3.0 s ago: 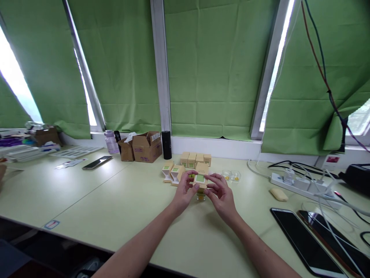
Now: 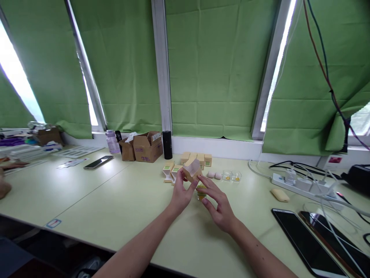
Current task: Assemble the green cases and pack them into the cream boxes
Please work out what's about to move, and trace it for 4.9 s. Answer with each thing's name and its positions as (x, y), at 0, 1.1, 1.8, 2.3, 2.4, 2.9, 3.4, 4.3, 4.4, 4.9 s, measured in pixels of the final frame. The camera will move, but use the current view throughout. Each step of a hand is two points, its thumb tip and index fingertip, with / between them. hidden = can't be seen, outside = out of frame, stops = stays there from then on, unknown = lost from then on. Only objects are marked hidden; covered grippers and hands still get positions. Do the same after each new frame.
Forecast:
cream box with green label: (191, 169) (200, 191) (201, 191) (201, 196) (202, 196) (203, 197) (203, 198) stops
green case with clear lid: (201, 192) (213, 187) (214, 187) (214, 187) (214, 187) (219, 179) (210, 178) (204, 190) (204, 190) (202, 192)
left hand: (196, 180)/(189, 170) (198, 194)/(197, 181) (198, 184)/(198, 177) (194, 187)/(199, 175) (192, 189)/(199, 175) (191, 192)/(199, 177) stops
right hand: (203, 199)/(195, 189) (215, 190)/(214, 181) (216, 192)/(214, 183) (215, 192)/(214, 182) (215, 191)/(214, 182) (218, 181)/(220, 175) (211, 182)/(213, 173) (209, 196)/(206, 187) (209, 197)/(206, 188) (207, 189)/(204, 191)

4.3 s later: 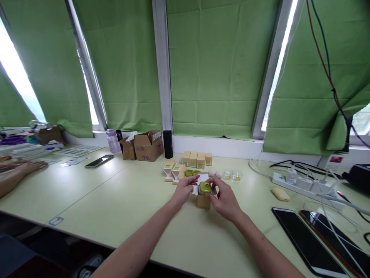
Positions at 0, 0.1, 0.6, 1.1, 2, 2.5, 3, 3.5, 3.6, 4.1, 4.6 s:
left hand: (192, 191)/(200, 176) (192, 191)/(200, 176) (192, 192)/(201, 176) (192, 192)/(201, 177) (199, 188)/(201, 176) (202, 190)/(200, 177) (202, 190)/(200, 177) (202, 190)/(200, 177) (202, 190)/(200, 177) (201, 190)/(198, 178) (201, 190)/(200, 185)
right hand: (209, 194)/(207, 186) (209, 195)/(206, 187) (208, 188)/(204, 190) (207, 189)/(202, 193) (216, 181)/(215, 179) (213, 186)/(214, 180) (209, 187)/(212, 181) stops

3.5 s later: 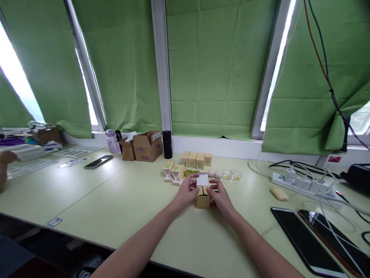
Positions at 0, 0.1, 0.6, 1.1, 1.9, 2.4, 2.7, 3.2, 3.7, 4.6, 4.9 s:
left hand: (201, 190)/(200, 177) (201, 190)/(200, 177) (201, 190)/(197, 178) (201, 190)/(199, 186) (197, 187)/(198, 187) (198, 193)/(199, 194) (196, 194)/(198, 194) (196, 196)/(198, 197) (196, 198)/(197, 200) (191, 190)/(197, 191) (193, 192)/(200, 186)
right hand: (206, 188)/(210, 183) (206, 188)/(210, 183) (206, 188)/(209, 183) (208, 188)/(209, 182) (211, 192)/(209, 192) (212, 194)/(210, 195) (211, 194)/(210, 195) (212, 197)/(210, 198) (212, 199)/(211, 201) (214, 190)/(213, 187) (212, 199)/(211, 192)

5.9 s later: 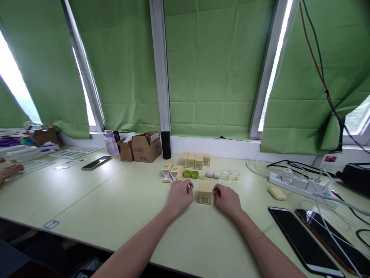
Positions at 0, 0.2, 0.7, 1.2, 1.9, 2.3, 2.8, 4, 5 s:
cream box with green label: (205, 193) (205, 193) (207, 194) (209, 160) (209, 156) (206, 160) stops
left hand: (190, 188)/(193, 190) (193, 186)/(196, 182) (206, 197)/(211, 185) (206, 161)/(212, 153) (208, 165)/(212, 162) (213, 174)/(214, 168) (216, 170)/(213, 167) (189, 183)/(190, 182) (192, 178)/(193, 181)

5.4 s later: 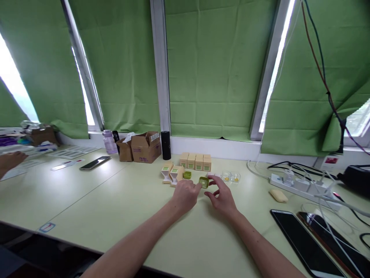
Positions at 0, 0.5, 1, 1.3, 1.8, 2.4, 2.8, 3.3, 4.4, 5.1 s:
green case shell: (203, 182) (205, 183) (204, 184) (204, 183) (203, 183) (204, 182) (203, 184) (196, 182) (193, 179) (197, 181)
small cream plastic insert: (215, 192) (215, 192) (215, 192) (215, 192) (215, 192) (215, 192) (215, 192) (215, 192) (215, 192) (211, 179)
left hand: (193, 189)/(197, 191) (196, 189)/(199, 180) (197, 189)/(202, 181) (197, 187)/(201, 178) (198, 185)/(198, 181) (199, 187)/(198, 189) (201, 190)/(199, 178) (198, 189)/(198, 177) (193, 185)/(194, 174) (196, 188)/(198, 176)
right hand: (208, 191)/(208, 177) (209, 190)/(211, 177) (208, 191)/(210, 179) (208, 189)/(209, 179) (206, 190)/(206, 178) (206, 188)/(204, 180) (207, 187)/(204, 180) (210, 186)/(207, 183) (211, 190)/(204, 189) (214, 176)/(210, 180)

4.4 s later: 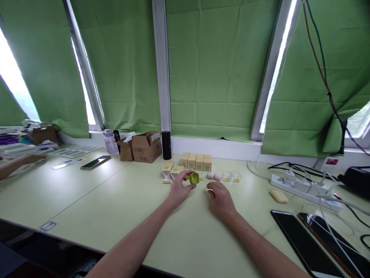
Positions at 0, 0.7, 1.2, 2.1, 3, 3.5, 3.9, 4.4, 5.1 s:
green case shell: (194, 178) (198, 181) (199, 182) (202, 187) (201, 188) (201, 188) (201, 187) (202, 185) (204, 184)
small cream plastic insert: (206, 191) (211, 179) (209, 179) hidden hidden hidden hidden hidden hidden
left hand: (193, 185)/(195, 173) (197, 187)/(199, 175) (199, 189)/(201, 177) (202, 195)/(205, 180) (204, 198)/(207, 182) (205, 197)/(207, 182) (204, 195)/(205, 181) (205, 194)/(202, 176) (200, 185)/(200, 186)
right hand: (211, 190)/(205, 189) (215, 176)/(211, 180) (210, 181)/(210, 178) (210, 189)/(204, 187) (208, 189)/(204, 193) (208, 188)/(202, 192) (209, 189)/(202, 187) (208, 191)/(202, 177) (208, 189)/(206, 179)

